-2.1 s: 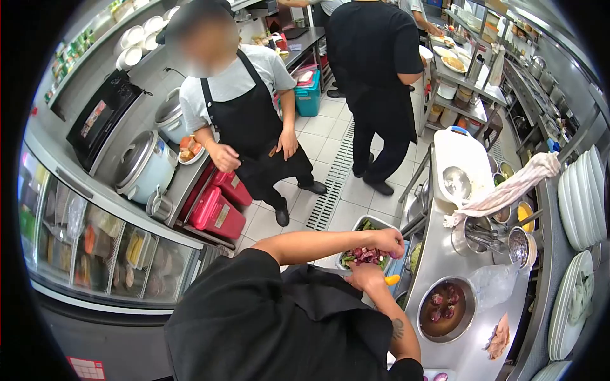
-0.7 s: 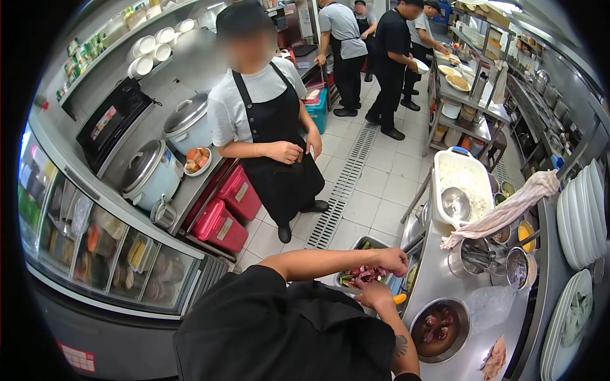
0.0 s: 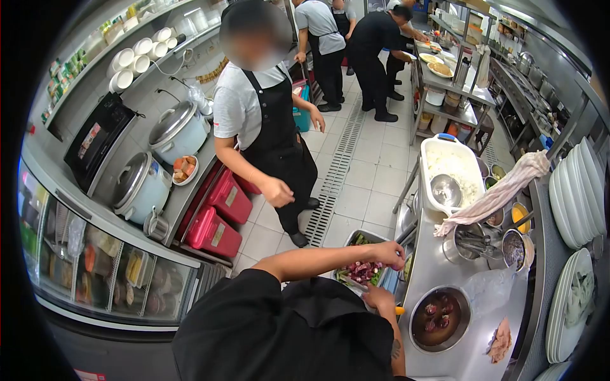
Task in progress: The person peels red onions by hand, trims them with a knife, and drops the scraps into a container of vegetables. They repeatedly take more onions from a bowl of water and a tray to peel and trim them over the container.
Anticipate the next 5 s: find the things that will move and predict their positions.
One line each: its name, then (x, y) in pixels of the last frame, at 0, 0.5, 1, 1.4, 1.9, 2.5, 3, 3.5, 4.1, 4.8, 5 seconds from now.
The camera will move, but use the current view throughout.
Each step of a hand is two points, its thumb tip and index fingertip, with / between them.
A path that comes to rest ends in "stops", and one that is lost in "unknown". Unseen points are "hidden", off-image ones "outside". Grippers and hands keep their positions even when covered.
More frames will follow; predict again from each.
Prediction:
knife with yellow-orange handle: (374, 299) (377, 290) (363, 291) (351, 290) (362, 291) (358, 280) (361, 280) (369, 291) (377, 303) (346, 270) (337, 269)
peeled red onion: (398, 256) (404, 257) (387, 240) (379, 245) (407, 258) (394, 234) (402, 240) (407, 248) (386, 239) (352, 198) (349, 207)
left hand: (402, 265)/(402, 262) (405, 267)/(405, 263) (393, 245)/(393, 239) (385, 249)/(386, 244) (413, 261)/(414, 257) (399, 243)/(399, 236) (409, 247)/(409, 240) (413, 253)/(414, 248) (390, 241)/(393, 233) (353, 199)/(358, 191) (349, 207)/(355, 200)
right hand: (362, 292)/(369, 283) (377, 292)/(384, 287) (358, 293)/(361, 282) (347, 293)/(346, 282) (352, 293)/(349, 278) (352, 284)/(351, 267) (354, 287)/(354, 268) unknown

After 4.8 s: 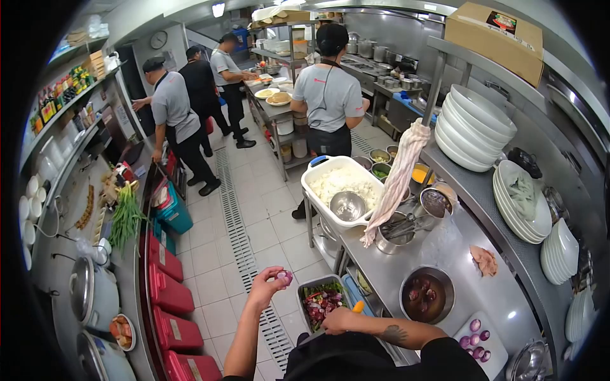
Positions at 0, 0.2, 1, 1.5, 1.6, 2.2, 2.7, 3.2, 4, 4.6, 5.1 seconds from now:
knife with yellow-orange handle: (326, 330) (318, 334) (347, 307) (340, 303) (340, 304) (336, 307) (340, 313) (339, 332) (351, 325) (356, 315) (330, 298)
peeled red onion: (284, 278) (286, 285) (314, 296) (313, 306) (311, 306) (308, 307) (275, 282) (307, 259) (316, 284) (317, 314) (318, 310)
left hand: (286, 278)/(283, 268) (287, 285)/(286, 275) (312, 294)/(312, 287) (310, 304)/(310, 298) (308, 304)/(308, 298) (304, 304)/(304, 298) (271, 279)/(274, 272) (304, 253)/(308, 248) (314, 281)/(314, 273) (314, 313)/(314, 307) (319, 308)/(314, 301)
right hand: (331, 330)/(328, 325) (319, 337)/(312, 327) (350, 310)/(357, 302) (341, 307)/(348, 297) (341, 308)/(348, 297) (336, 311)/(344, 300) (338, 314)/(334, 307) (340, 339)/(339, 335) (350, 331)/(341, 321) (353, 319)/(356, 311) (337, 302)/(339, 293)

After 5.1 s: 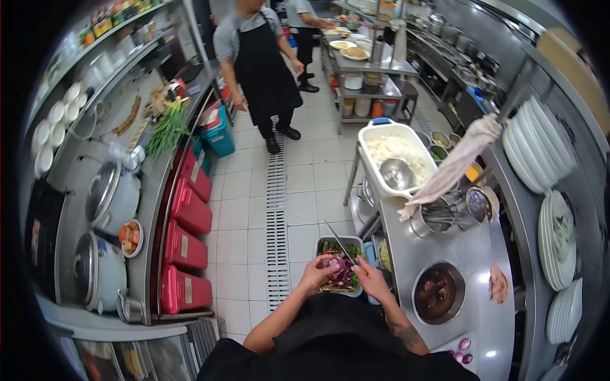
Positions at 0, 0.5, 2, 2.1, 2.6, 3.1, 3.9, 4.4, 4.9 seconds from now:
knife with yellow-orange handle: (351, 258) (351, 261) (348, 259) (347, 259) (345, 271) (347, 266) (346, 268) (341, 268) (347, 265)
right hand: (356, 265)/(361, 256) (355, 265)/(355, 256) (357, 271)/(356, 258) (356, 271)/(355, 258) (353, 273)/(345, 263) (354, 268)/(347, 260) (351, 271)/(344, 263) (346, 272)/(341, 262) (352, 267)/(348, 258)

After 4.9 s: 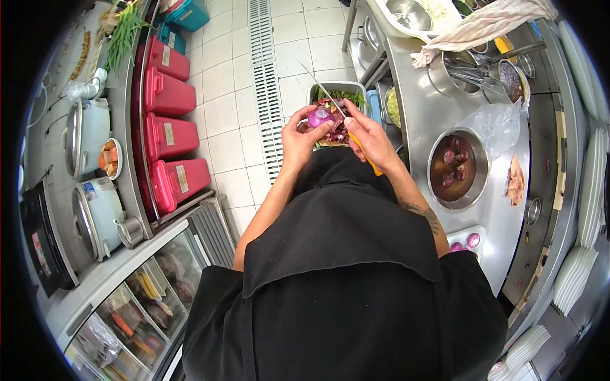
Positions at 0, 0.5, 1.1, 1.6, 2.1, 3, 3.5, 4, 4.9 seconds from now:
peeled red onion: (320, 118) (320, 118) (323, 120) (326, 115) (325, 117) (320, 120) (320, 120) (317, 120) (264, 142)
left hand: (330, 123)/(317, 107) (331, 122)/(318, 106) (326, 123)/(318, 104) (320, 113)/(320, 107) (319, 115)/(320, 107) (329, 122)/(317, 105) (327, 123)/(318, 104) (318, 119)/(322, 105) (252, 139)/(264, 134)
right hand: (349, 118)/(343, 105) (343, 125)/(334, 112) (356, 111)/(347, 106) (350, 115)/(337, 105) (349, 116)/(337, 109) (344, 121)/(339, 104) (342, 119)/(335, 110) (348, 113)/(340, 106) (331, 119)/(340, 101)

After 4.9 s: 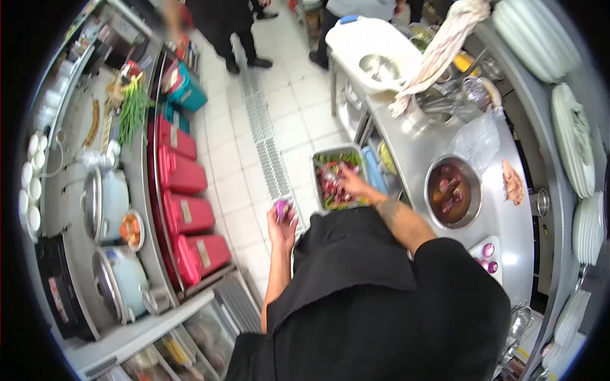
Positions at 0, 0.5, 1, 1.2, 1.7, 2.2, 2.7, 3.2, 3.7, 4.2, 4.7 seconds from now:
knife with yellow-orange handle: (337, 180) (340, 179) (337, 188) (335, 192) (365, 206) (368, 214) (379, 199) (386, 206) (379, 204) (389, 215) (374, 210)
peeled red onion: (282, 209) (279, 207) (422, 224) (468, 263) (467, 285) stops
left hand: (272, 206)/(281, 201) (270, 203)/(280, 201) (426, 234)/(433, 220) (466, 270)/(476, 263) (451, 269)/(459, 256) (319, 237)/(308, 239) (365, 256)/(361, 254) (338, 260)/(332, 255) (329, 255)/(320, 253) (315, 249)/(310, 248) (299, 250)/(293, 242)
right hand: (336, 180)/(340, 163) (342, 181)/(344, 172) (339, 199)/(346, 183) (353, 206)/(361, 189) (361, 203)/(377, 185) (359, 208)/(367, 193) (374, 203)/(380, 188) (382, 208)/(387, 193) (377, 209)/(381, 194) (371, 207)/(379, 191) (365, 209)/(370, 191)

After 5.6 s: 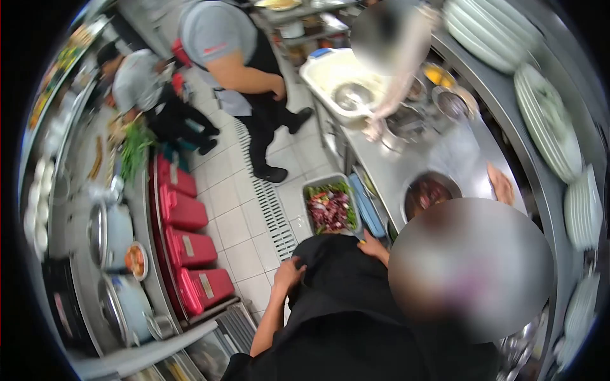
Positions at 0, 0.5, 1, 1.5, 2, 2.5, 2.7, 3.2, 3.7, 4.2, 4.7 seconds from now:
knife with yellow-orange handle: (362, 241) (376, 249) (377, 246) (365, 235) (346, 216) (320, 196) (317, 197) (313, 197) (310, 193) (315, 190) (319, 193)
dark unpeeled red onion: hidden (446, 196) (433, 197) (363, 182) (305, 200) (305, 198) (304, 200) (303, 201) (304, 207) (306, 201) (299, 199)
left hand: (305, 266)/(298, 257) (416, 221)/(420, 212) (430, 205)/(437, 194) (372, 191)/(367, 170) (309, 199)/(311, 190) (308, 195)/(306, 189) (308, 195)/(305, 191) (307, 195)/(304, 191) (314, 202)/(309, 195) (319, 202)/(306, 190) (307, 199)/(298, 188)
right hand: (356, 243)/(365, 227) (373, 252)/(383, 239) (371, 250)/(381, 235) (359, 238)/(367, 224) (335, 216)/(343, 206) (328, 203)/(332, 194) (327, 204)/(330, 195) (324, 200)/(322, 193) (313, 192)/(311, 190) (317, 185)/(316, 200) (324, 194)/(322, 201)

